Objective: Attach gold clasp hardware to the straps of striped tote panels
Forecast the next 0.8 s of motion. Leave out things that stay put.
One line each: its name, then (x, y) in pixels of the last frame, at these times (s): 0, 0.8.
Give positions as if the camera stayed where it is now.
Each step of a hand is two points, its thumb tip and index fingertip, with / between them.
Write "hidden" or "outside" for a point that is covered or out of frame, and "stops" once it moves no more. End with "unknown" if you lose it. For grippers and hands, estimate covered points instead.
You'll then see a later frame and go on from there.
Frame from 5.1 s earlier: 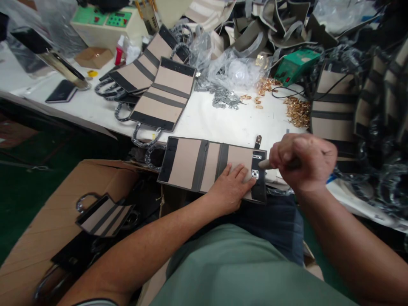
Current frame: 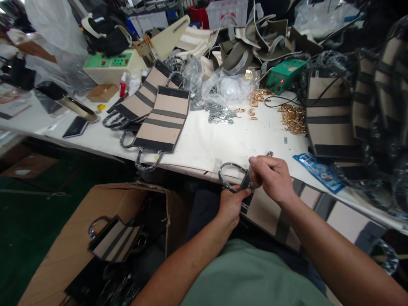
striped beige and black tote panel: (306, 211) (299, 225)
right hand: (249, 162)/(257, 183) (272, 162)/(273, 186)

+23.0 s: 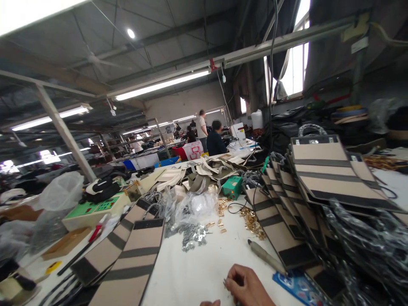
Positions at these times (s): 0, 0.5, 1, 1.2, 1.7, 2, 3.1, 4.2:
small bunch of gold clasps: (226, 282) (227, 282) (226, 275) (236, 273) hidden hidden (273, 301) (269, 300)
right hand: (226, 281)/(232, 288) (227, 280)/(231, 287) (226, 274)/(230, 280) (237, 280)/(241, 281) outside outside (278, 295)/(274, 284) (224, 247)/(223, 247)

